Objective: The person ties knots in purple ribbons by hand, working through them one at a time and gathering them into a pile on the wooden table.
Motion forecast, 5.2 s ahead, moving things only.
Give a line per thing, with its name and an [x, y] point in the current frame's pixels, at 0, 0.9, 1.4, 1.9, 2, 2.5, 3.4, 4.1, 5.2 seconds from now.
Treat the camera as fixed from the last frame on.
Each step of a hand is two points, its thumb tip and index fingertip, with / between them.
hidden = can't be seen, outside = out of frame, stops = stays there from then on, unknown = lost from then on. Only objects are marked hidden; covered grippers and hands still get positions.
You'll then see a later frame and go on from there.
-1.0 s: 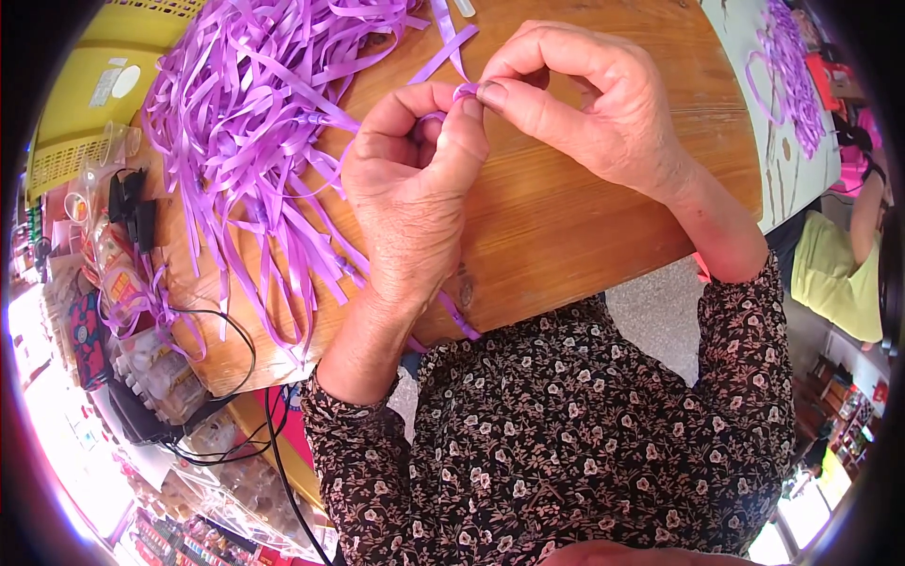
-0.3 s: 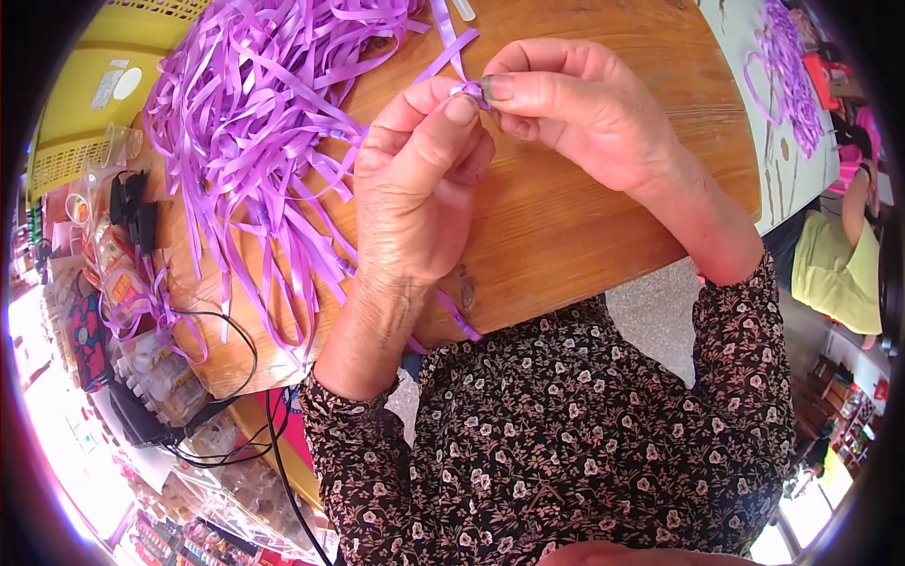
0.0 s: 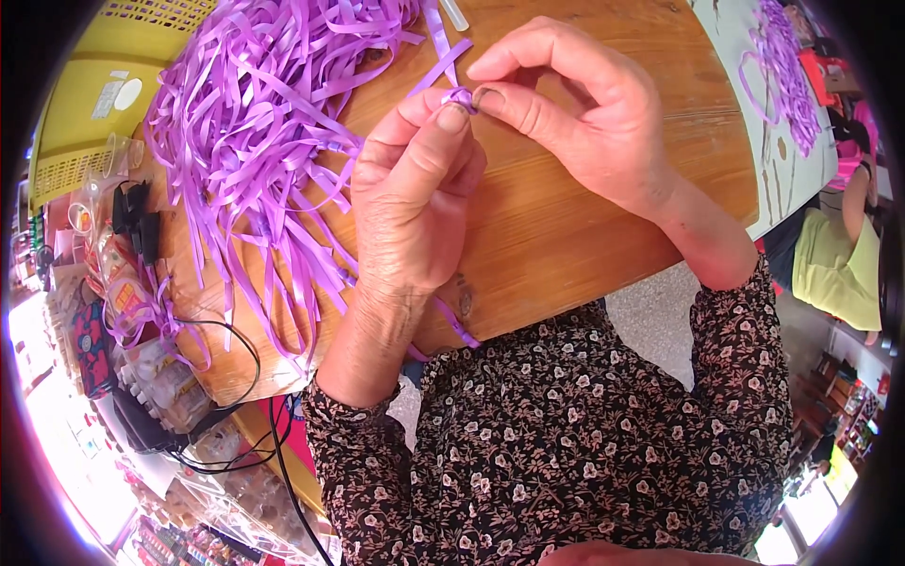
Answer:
purple satin ribbon: [461, 98] [486, 116] [476, 112] [484, 116] [488, 117] [485, 113] [497, 106] [492, 117] [485, 108]
left hand: [449, 115]/[458, 105] [465, 122]/[480, 114] [454, 120]/[471, 116] [476, 129]/[478, 104] [480, 132]/[478, 106] [466, 130]/[472, 114] [479, 132]/[474, 113] [471, 126]/[471, 117] [452, 123]/[447, 119]
right hand: [493, 99]/[482, 73] [508, 121]/[514, 106] [507, 112]/[508, 98] [517, 119]/[514, 107] [519, 117]/[519, 108] [523, 109]/[522, 96] [521, 92]/[520, 83] [520, 132]/[497, 94] [522, 110]/[526, 89]

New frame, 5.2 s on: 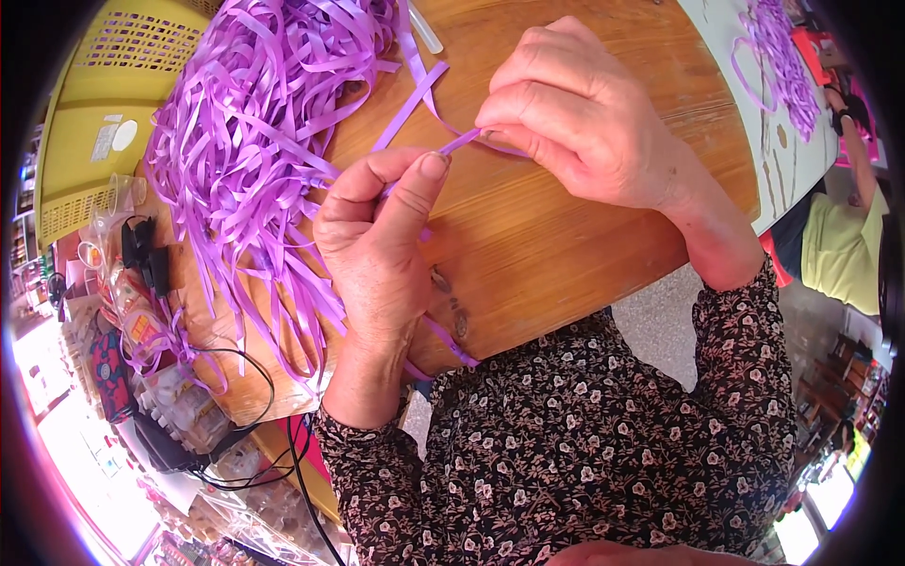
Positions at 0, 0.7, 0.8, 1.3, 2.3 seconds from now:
purple satin ribbon: [460, 141] [468, 205] [468, 217] [438, 177] [332, 170]
left hand: [430, 160]/[424, 155] [388, 245]/[407, 222] [328, 285]/[368, 254] [166, 221]/[165, 193] [458, 152]/[422, 85]
right hand: [498, 139]/[498, 119] [442, 242]/[401, 193] [441, 288]/[403, 249] [542, 122]/[522, 109] [489, 175]/[473, 154]

